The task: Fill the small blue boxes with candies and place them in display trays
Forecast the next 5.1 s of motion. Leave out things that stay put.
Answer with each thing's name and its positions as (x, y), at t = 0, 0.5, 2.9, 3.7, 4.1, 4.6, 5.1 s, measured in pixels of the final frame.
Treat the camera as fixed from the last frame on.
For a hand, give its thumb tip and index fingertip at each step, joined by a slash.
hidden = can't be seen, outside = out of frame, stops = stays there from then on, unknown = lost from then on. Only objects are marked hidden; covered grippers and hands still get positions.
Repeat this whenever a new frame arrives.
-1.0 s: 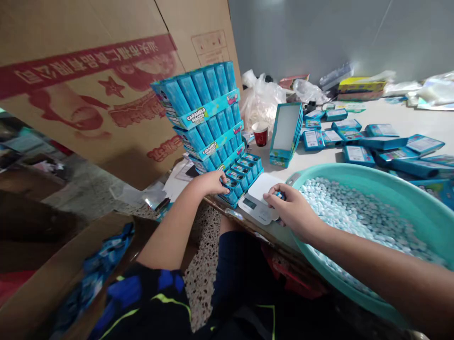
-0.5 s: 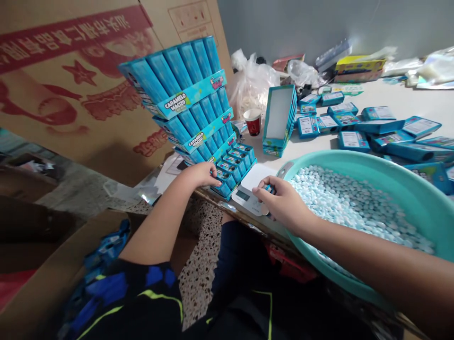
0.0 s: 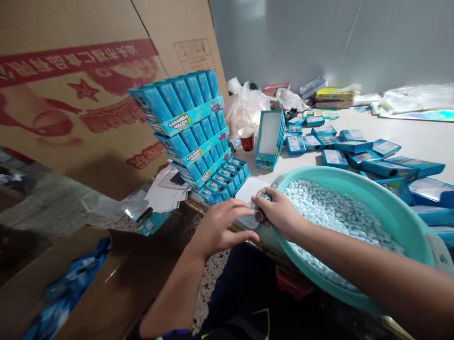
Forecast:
handful of round blue caps: (265, 198) (263, 199) (258, 203) (249, 216) (257, 225) (253, 232) (254, 229)
round blue cap: (259, 216) (239, 213) (216, 183) hidden hidden hidden hidden
round blue cap: hidden hidden hidden hidden hidden (244, 230) (215, 180)
left hand: (255, 232)/(253, 215) (237, 212)/(242, 206) (220, 189)/(216, 175) (265, 224)/(256, 217) (261, 238)/(255, 223) (246, 237)/(246, 225) (219, 183)/(219, 182)
right hand: (251, 197)/(257, 200) (248, 200)/(254, 203) (243, 209)/(250, 211) (247, 227)/(243, 214) (246, 234)/(237, 214) (240, 242)/(232, 228) (241, 241)/(234, 221)

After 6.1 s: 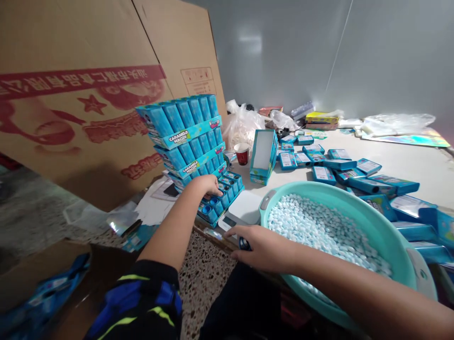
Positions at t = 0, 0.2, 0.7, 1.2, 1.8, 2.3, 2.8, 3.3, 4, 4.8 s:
handful of round blue caps: (244, 244) (245, 245) (244, 247) (247, 248) (248, 243) (253, 236) (253, 235) (246, 236) (250, 232) (253, 229)
round blue cap: hidden hidden hidden hidden (241, 244) (241, 236) (230, 228) (226, 181) (228, 182) hidden
left hand: (227, 198)/(219, 192) (228, 199)/(218, 193) (227, 199)/(221, 190) (240, 226)/(237, 214) (248, 254)/(245, 233) (254, 255)/(243, 227) (231, 227)/(233, 216) (226, 190)/(225, 188) (229, 188)/(226, 183) (253, 223)/(249, 217)
right hand: (233, 258)/(223, 237) (234, 258)/(223, 242) (234, 261)/(226, 247) (234, 260)/(228, 248) (235, 252)/(226, 239) (244, 245)/(232, 236) (242, 239)/(236, 235) (242, 242)/(239, 236) (244, 239)/(242, 236) (248, 230)/(244, 226)

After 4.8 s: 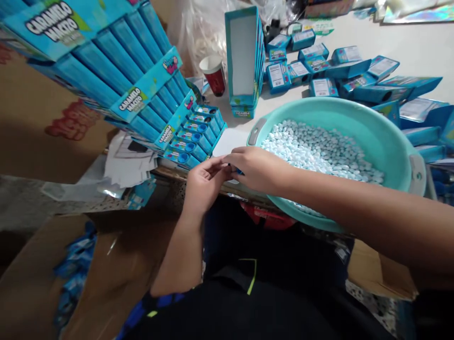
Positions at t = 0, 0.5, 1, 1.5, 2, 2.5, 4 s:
handful of round blue caps: (237, 171) (238, 169) (239, 166) (240, 163) (235, 169) (238, 159) hidden
stack of empty blue display trays: (245, 62) (245, 62) (245, 62) (245, 62) (245, 62) (245, 62) (241, 43)
left hand: (234, 165)/(230, 159) (206, 119)/(207, 117) unknown
right hand: (231, 173)/(226, 170) (226, 176)/(223, 178) (223, 182)/(219, 182) (233, 177)/(217, 167) (222, 176)/(210, 163) (216, 161)/(211, 160) (216, 186)/(212, 180)

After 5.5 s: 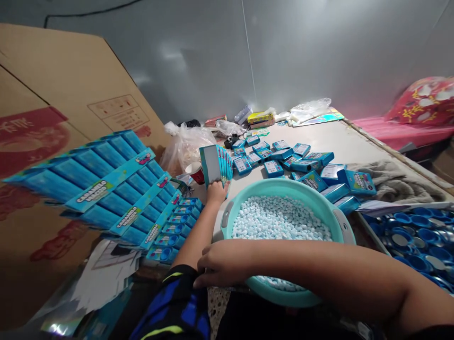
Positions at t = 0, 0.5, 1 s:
left hand: (228, 182)/(224, 188) (214, 178)/(216, 179) (230, 180)/(228, 182)

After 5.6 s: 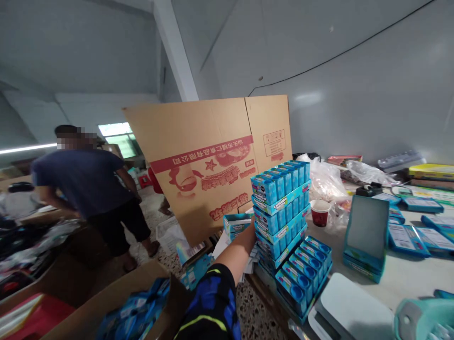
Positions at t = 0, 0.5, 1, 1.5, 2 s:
empty blue display tray: hidden hidden (239, 217) (242, 213) (239, 206)

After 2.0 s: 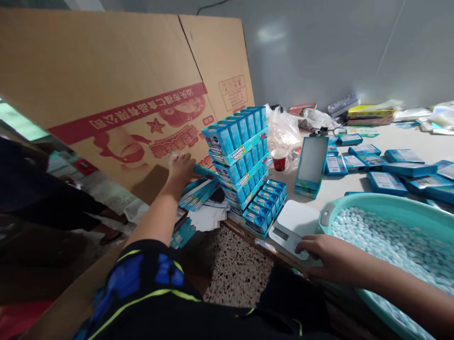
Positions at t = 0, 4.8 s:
empty blue display tray: (201, 171) (269, 190)
left hand: (200, 174)/(194, 167) (268, 208)/(270, 201)
right hand: (311, 273)/(298, 260) outside

